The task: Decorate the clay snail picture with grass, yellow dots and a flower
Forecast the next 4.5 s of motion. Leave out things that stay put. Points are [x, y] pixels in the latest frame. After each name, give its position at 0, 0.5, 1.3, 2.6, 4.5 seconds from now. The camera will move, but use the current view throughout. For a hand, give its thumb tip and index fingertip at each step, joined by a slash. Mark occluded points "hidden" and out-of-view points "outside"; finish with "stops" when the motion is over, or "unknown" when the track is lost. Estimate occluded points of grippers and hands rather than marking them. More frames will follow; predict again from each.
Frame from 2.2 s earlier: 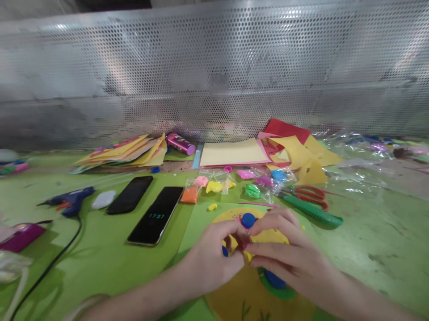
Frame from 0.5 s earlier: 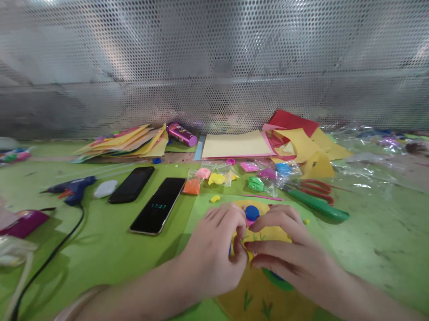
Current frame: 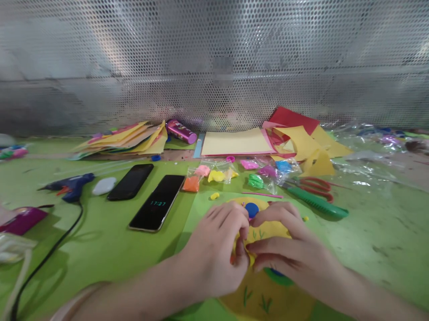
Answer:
small yellow clay piece: [249, 255] [242, 241] [245, 233] hidden hidden
left hand: [235, 243]/[245, 242] [225, 234]/[237, 228] [239, 227]/[250, 226] [261, 230]/[256, 231] [245, 204]/[238, 208]
right hand: [256, 249]/[251, 256] [256, 248]/[238, 235] [264, 230]/[253, 231] [263, 229]/[255, 227] [287, 229]/[263, 212]

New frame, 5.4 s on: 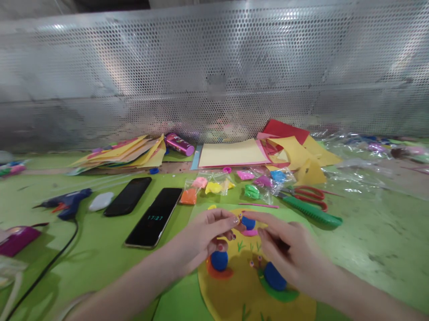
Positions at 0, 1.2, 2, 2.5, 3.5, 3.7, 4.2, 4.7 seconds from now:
small yellow clay piece: [239, 217] [245, 238] [244, 235] [239, 240] [236, 238] hidden hidden hidden
left hand: [241, 219]/[235, 224] [249, 241]/[244, 241] [243, 229]/[238, 237] [244, 223]/[242, 240] [246, 226]/[241, 231] [242, 221]/[238, 229] [241, 219]/[237, 227] [246, 237]/[240, 235]
right hand: [263, 239]/[241, 217] [252, 235]/[254, 230] [248, 239]/[247, 235] [243, 244]/[244, 244] [249, 237]/[243, 230] [252, 241]/[239, 225] [254, 243]/[237, 223] [246, 243]/[240, 230]

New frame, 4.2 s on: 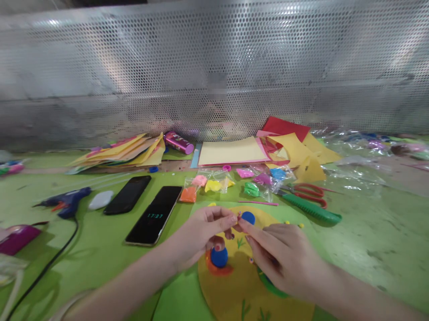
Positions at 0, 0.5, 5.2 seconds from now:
left hand: [240, 216]/[237, 225] [246, 234]/[240, 232] [225, 220]/[219, 223]

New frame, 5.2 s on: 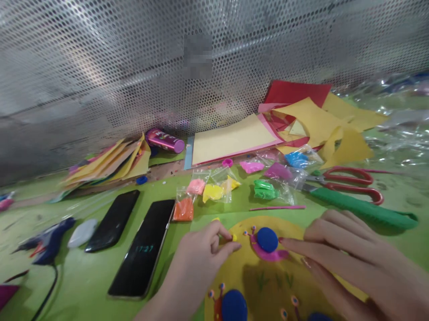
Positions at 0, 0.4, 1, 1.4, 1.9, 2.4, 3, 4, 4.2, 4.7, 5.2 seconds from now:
thin pink sculpting stick: [276, 208] [276, 208] [276, 208] [276, 208] [276, 208] [276, 208] [276, 208] [276, 208] [276, 208] [272, 208] [267, 208]
left hand: [236, 242]/[227, 247] [231, 239]/[229, 246] [227, 249]/[230, 242] [227, 248]/[234, 239] [225, 249]/[230, 250] [227, 249]/[229, 251] [226, 254]/[231, 247] [226, 266]/[231, 241] [228, 265]/[231, 236] [219, 246]/[219, 247] [202, 252]/[212, 246]

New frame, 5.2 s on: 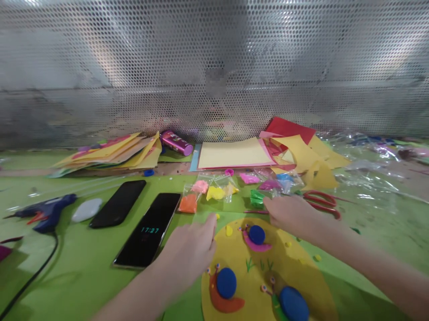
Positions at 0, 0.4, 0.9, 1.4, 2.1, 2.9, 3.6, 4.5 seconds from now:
thin pink sculpting stick: [258, 212] [255, 203] [245, 215] [245, 221] [250, 225] [249, 224] [249, 225] [250, 210]
left hand: [204, 237]/[211, 235] [208, 240]/[220, 238] [207, 245]/[217, 247] [209, 245]/[221, 238] [214, 249]/[219, 253] unknown
right hand: [270, 211]/[272, 212] [254, 210]/[255, 212] [241, 219]/[245, 225] [242, 225]/[243, 231] [247, 226]/[252, 232] [241, 221]/[250, 229] [241, 223]/[247, 231] [244, 206]/[254, 215]

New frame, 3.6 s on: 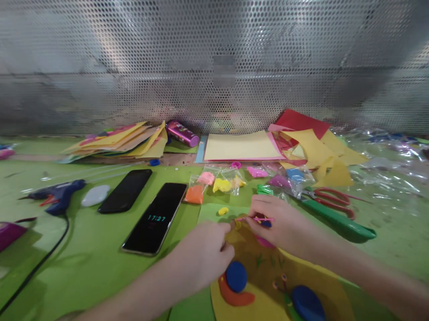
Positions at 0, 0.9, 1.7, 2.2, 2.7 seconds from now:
thin pink sculpting stick: [258, 219] [259, 204] [257, 200] stops
left hand: [223, 245]/[231, 249] [224, 244]/[234, 225] [220, 241]/[234, 221] stops
right hand: [249, 217]/[256, 226] [254, 200]/[264, 209] [253, 195]/[263, 204] [253, 195]/[259, 204] [254, 196]/[259, 205]

